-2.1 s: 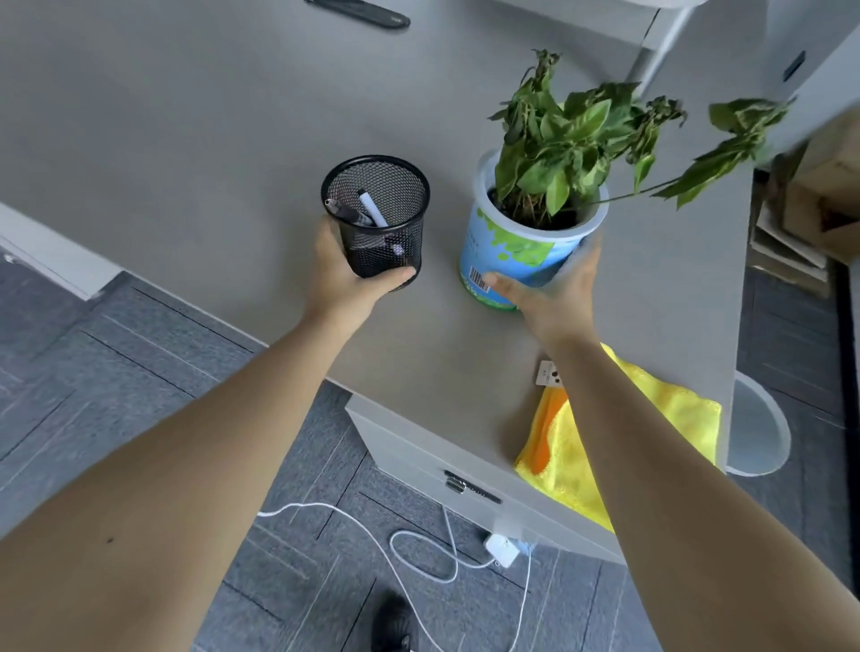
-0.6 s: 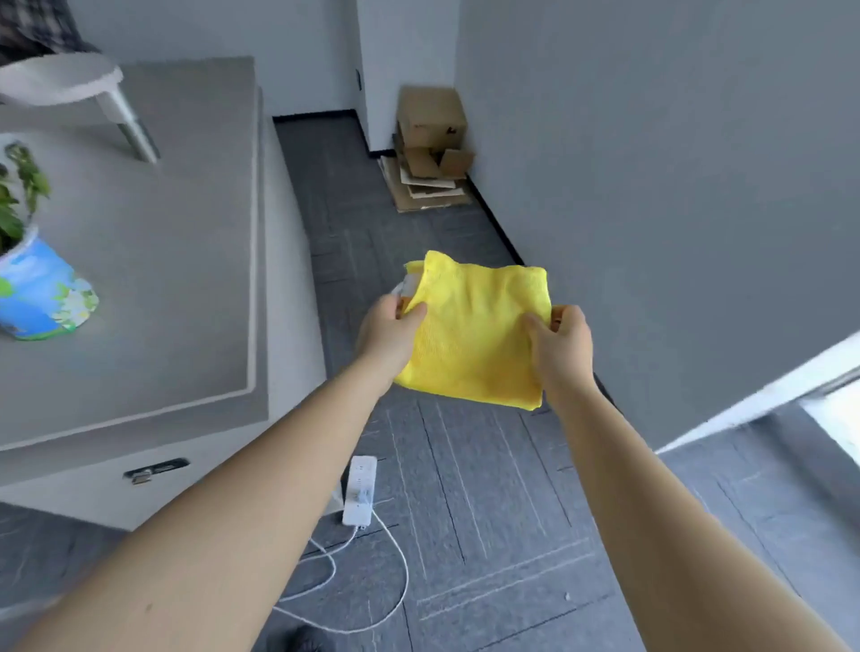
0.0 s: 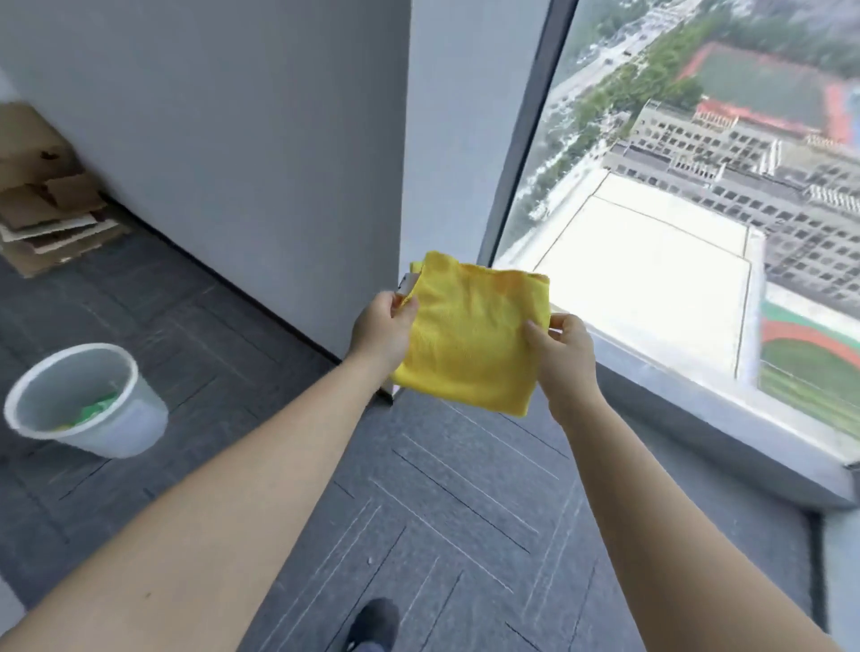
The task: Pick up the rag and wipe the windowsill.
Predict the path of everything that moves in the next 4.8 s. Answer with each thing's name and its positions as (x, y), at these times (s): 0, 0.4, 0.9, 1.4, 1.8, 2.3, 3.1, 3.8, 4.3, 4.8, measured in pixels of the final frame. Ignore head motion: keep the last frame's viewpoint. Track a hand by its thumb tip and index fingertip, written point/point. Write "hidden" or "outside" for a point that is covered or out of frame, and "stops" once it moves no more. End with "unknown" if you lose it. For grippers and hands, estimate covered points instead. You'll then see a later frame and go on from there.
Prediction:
yellow rag: (472, 333) (561, 272) (570, 267) (547, 297) (534, 312) (532, 313) (519, 306) (492, 291) (501, 296) (525, 308)
left hand: (413, 293)/(413, 303) (527, 247)/(522, 252) (551, 251)/(549, 253) (531, 288)/(531, 286) (520, 301)/(519, 300) (500, 299)/(498, 296) (477, 298)/(475, 296) (470, 303)/(472, 297) (479, 295)/(477, 292) (483, 298)/(483, 292)
right hand: (528, 317)/(533, 318) (602, 265)/(605, 266) (594, 266)/(597, 264) (566, 301)/(568, 298) (551, 317)/(549, 316) (516, 312)/(524, 302) (503, 302)/(514, 295) (480, 290)/(481, 283) (488, 295)/(491, 286) (518, 306)/(520, 298)

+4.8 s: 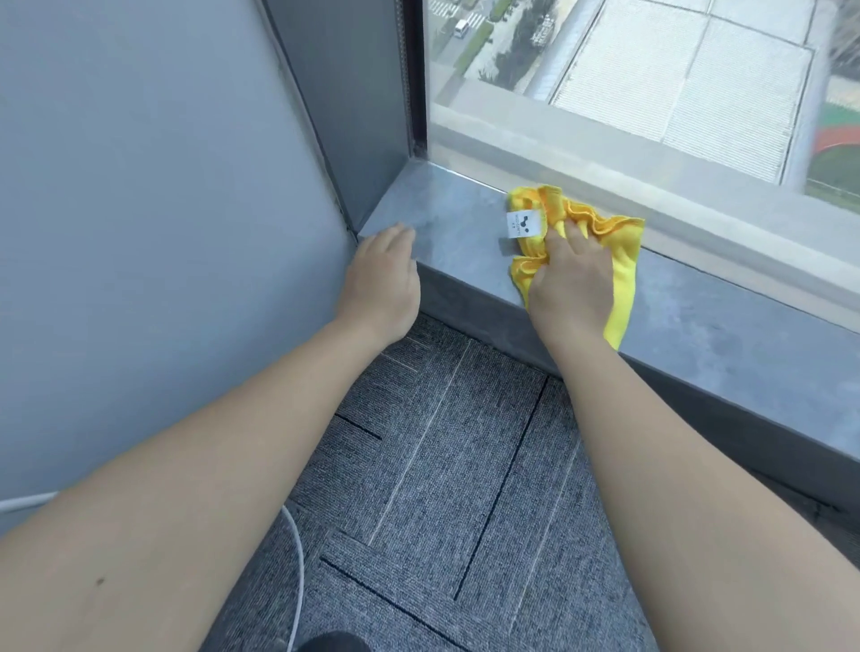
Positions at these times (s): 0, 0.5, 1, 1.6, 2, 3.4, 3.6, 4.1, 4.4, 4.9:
yellow rag: (576, 265) (501, 266) (693, 325) (631, 301) (778, 357) outside (833, 390) outside outside outside
left hand: (404, 258)/(404, 227) (420, 251)/(409, 238) (529, 292)/(526, 268) (540, 285)/(537, 258) (627, 308)/(615, 278) (740, 378)/(693, 330) (759, 390)/(707, 338) outside outside outside
right hand: (548, 261)/(551, 223) (455, 272)/(457, 223) (629, 311)/(665, 278) (585, 296)/(593, 254) (721, 333)/(756, 309) (816, 359)/(859, 340) (784, 379)/(784, 331) outside outside outside

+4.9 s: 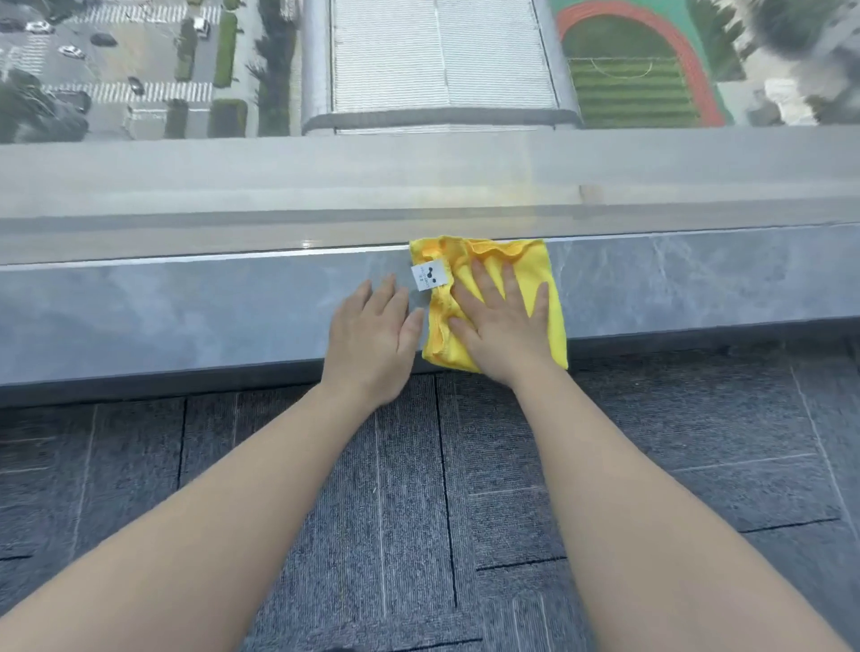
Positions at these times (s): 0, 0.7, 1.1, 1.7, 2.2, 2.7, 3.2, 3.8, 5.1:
yellow rag: (490, 304) (614, 280) (625, 292) (738, 273) (776, 282) (803, 270) outside outside outside
left hand: (420, 309)/(403, 285) (508, 285)/(491, 261) (591, 294)/(555, 268) (645, 296)/(611, 268) (725, 289)/(674, 262) (743, 282)/(691, 254) (845, 286)/(793, 255) outside/(818, 254) outside
right hand: (451, 311)/(449, 270) (568, 263)/(594, 239) (591, 305)/(574, 268) (701, 257)/(724, 234) (742, 288)/(731, 253) (774, 255)/(781, 230) outside outside outside

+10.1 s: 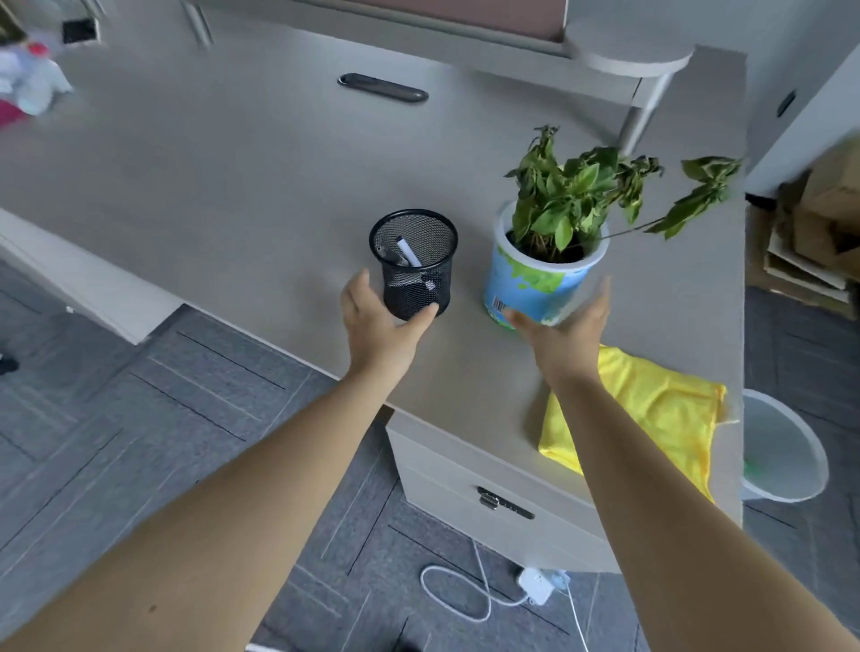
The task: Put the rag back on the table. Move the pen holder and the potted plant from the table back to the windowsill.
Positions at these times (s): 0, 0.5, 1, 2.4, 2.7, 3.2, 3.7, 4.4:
black mesh pen holder: (415, 263) (420, 258) (441, 262) hidden hidden hidden hidden outside
plant in blue pot: (544, 263) (541, 259) (597, 258) hidden hidden hidden hidden hidden
left hand: (430, 305)/(367, 273) (450, 278)/(424, 260) (479, 275)/(434, 251) unknown
right hand: (504, 311)/(596, 276) (500, 290)/(570, 261) (540, 281)/(622, 245) unknown

